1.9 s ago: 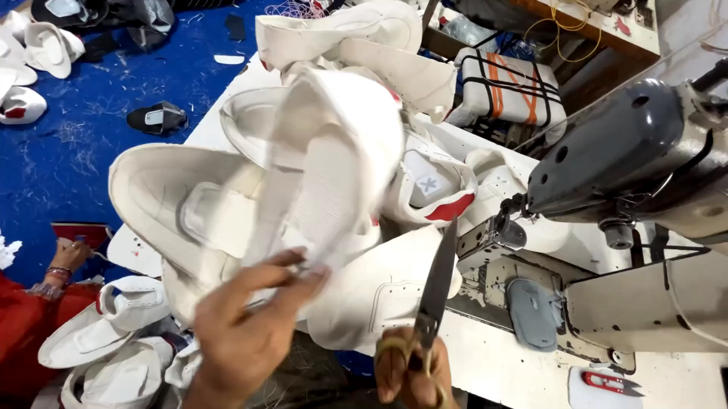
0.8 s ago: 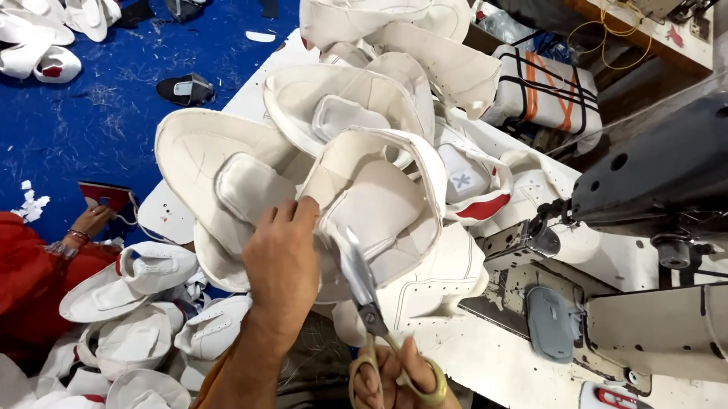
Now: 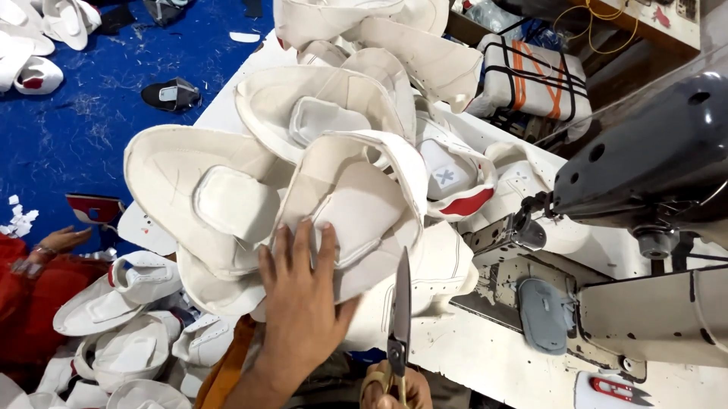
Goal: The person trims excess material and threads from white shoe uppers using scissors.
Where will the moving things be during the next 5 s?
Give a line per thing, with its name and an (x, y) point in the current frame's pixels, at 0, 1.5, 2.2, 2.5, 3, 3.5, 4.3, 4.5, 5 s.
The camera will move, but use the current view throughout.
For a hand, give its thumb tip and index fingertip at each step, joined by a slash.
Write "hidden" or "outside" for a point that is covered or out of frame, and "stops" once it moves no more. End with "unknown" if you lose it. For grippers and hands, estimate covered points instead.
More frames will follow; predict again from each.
brass-handled scissors: (397, 350) (398, 304) (356, 314) (349, 352) (357, 320) (363, 322) (354, 376) (342, 363) (328, 356)
white shoe upper: (216, 290) (216, 290) (216, 290) (216, 290) (261, 279) (236, 260) (180, 262) (181, 257) (178, 246)
white shoe upper: (210, 195) (210, 195) (238, 220) (261, 229) (216, 227) stops
left hand: (360, 290)/(322, 226) (176, 301)/(109, 237) (186, 212)/(185, 210) (221, 209)/(210, 201) (272, 313)/(312, 310) (229, 269)/(248, 251) (194, 268)/(196, 236) (195, 274)/(194, 235) (196, 259)/(186, 236)
right hand: (392, 386)/(391, 394) (375, 340)/(376, 347) (342, 356)/(348, 365) (331, 396)/(343, 394) (337, 358)/(340, 363) (343, 359)/(347, 368) outside (390, 381)/outside (367, 358)/outside

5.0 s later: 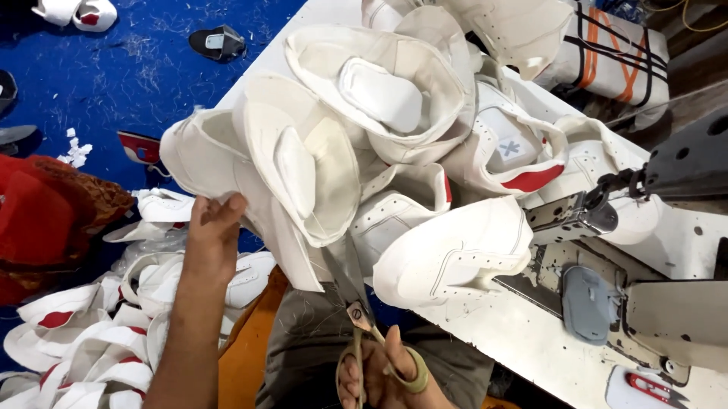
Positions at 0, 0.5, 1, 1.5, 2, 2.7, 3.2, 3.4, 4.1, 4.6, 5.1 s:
brass-handled scissors: (357, 315) (350, 292) (343, 297) (369, 347) (350, 332) (355, 318) (321, 282) (317, 272) (322, 282) (284, 264) (303, 282)
white shoe upper: (227, 182) (248, 217) (238, 210) (277, 255) (214, 254) (231, 178) (227, 163) (236, 154) (189, 179) (205, 197) (100, 195)
left hand: (236, 201)/(227, 179) (256, 255)/(234, 203) (324, 271)/(243, 220) (269, 270)/(261, 224) (208, 237)/(197, 210) (260, 259)/(252, 230) (252, 241)/(235, 202) (256, 238)/(243, 204) (187, 235)/(176, 212) (217, 259)/(202, 241) (100, 284)/(87, 266)
right hand: (397, 323)/(358, 374) (357, 301)/(358, 332) (334, 327)/(346, 355) (405, 373)/(385, 404) (354, 364)/(370, 386) (342, 367)/(349, 368) (361, 292)/(327, 331) (351, 292)/(328, 322) (356, 297)/(325, 323) (284, 281)/(293, 304) (306, 301)/(313, 324)

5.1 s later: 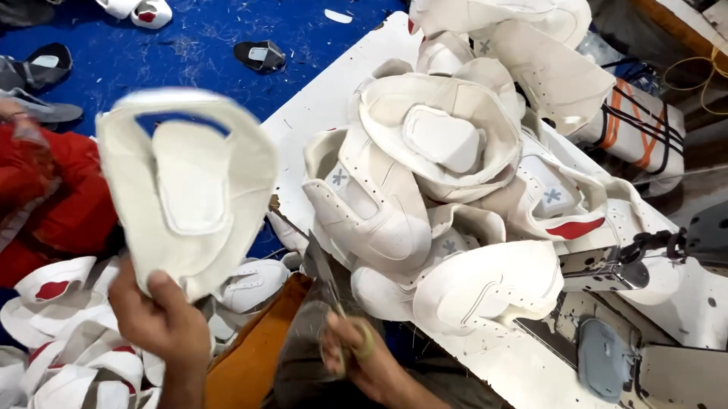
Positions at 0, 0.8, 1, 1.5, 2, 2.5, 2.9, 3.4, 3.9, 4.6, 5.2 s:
brass-handled scissors: (332, 295) (396, 325) (384, 310) (377, 291) (365, 281) (371, 277) (385, 318) (394, 329) (392, 314) (384, 296) (402, 329)
white shoe upper: (188, 187) (383, 184) (381, 179) (385, 183) (385, 183) (384, 193) (374, 151) (405, 205) (412, 196) (409, 199) (418, 197)
left hand: (154, 268)/(146, 249) (365, 244)/(337, 206) (348, 218)/(339, 211) (332, 211)/(329, 212) (332, 192)/(328, 189) (318, 221)/(303, 204) (290, 225)/(292, 185) (335, 269)/(364, 251) (376, 218)/(381, 216) (368, 207)/(364, 207) (403, 220)/(397, 166)
right hand: (333, 315)/(335, 339) (407, 370)/(386, 372) (411, 347)/(377, 356) (392, 327)/(377, 347) (396, 314)/(359, 329) (404, 317)/(347, 312) (378, 372)/(362, 367) (377, 364)/(372, 375) (424, 349)/(378, 353) (418, 328)/(378, 348) (405, 367)/(388, 377)

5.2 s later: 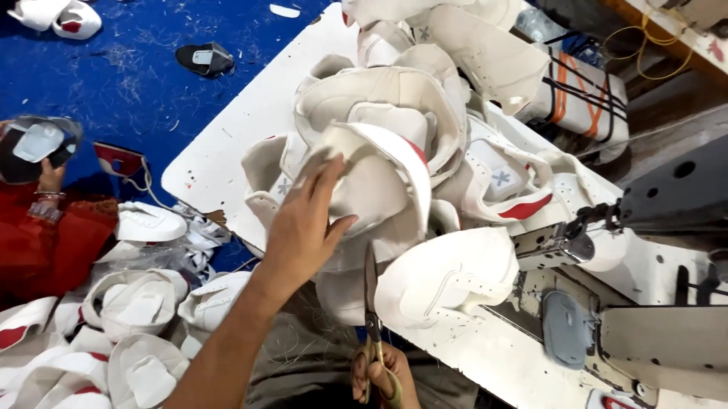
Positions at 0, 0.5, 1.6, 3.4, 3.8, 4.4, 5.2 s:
brass-handled scissors: (372, 323) (379, 317) (412, 351) hidden (407, 321) (409, 321) hidden
white shoe upper: (366, 191) (361, 198) (351, 198) (311, 178) (76, 310) hidden hidden
black and grey shoe upper: (38, 148) (38, 148) (38, 148) (38, 148) (38, 148) (89, 219) hidden
left hand: (354, 216)/(340, 162) (318, 253)/(316, 243) (381, 264)/(383, 231) (287, 241)/(279, 216) (50, 321)/(45, 323) (152, 270)/(103, 226) unknown
right hand: (377, 361)/(363, 372) (366, 352)/(364, 360) (421, 405)/(398, 376) unknown

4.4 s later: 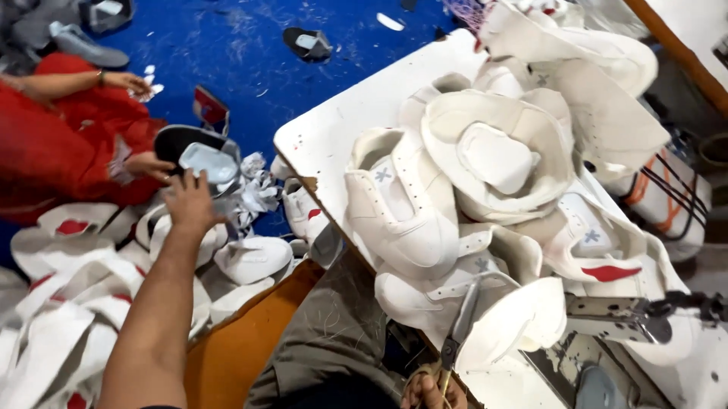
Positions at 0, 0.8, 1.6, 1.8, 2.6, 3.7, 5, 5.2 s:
brass-handled scissors: (449, 352) hidden (408, 359) (407, 355) (418, 352) (414, 283) (374, 318) (374, 314)
white shoe upper: (400, 204) (400, 204) (400, 204) (400, 204) (407, 166) (351, 191) (347, 218) (346, 223)
black and grey shoe upper: (200, 159) hidden outside stops
right hand: (427, 378)/(424, 389) (401, 343)/(393, 355) (392, 359)/(405, 357) (392, 368)/(395, 371) (399, 386)/(404, 390) (399, 300)/(395, 325) (350, 359)/(395, 355) (351, 354)/(395, 350)

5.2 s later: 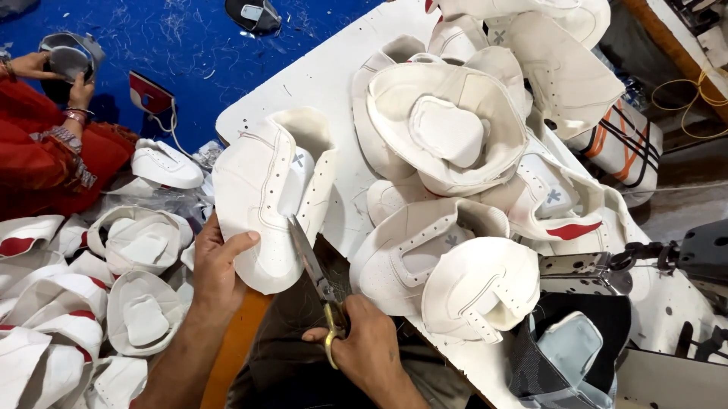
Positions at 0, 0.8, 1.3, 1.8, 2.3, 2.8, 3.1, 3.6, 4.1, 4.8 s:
brass-handled scissors: (325, 291) (326, 291) (324, 288) (322, 284) (320, 281) (328, 262) (331, 278) (330, 280) (325, 277) (321, 283)
white shoe upper: (273, 199) (353, 178) (325, 164) (294, 149) (259, 132) (281, 187) (280, 194) (283, 189) (277, 169) (279, 165)
left hand: (254, 237)/(250, 202) (284, 247)/(276, 213) unknown
right hand: (303, 334)/(350, 324) (329, 333)/(344, 321) unknown

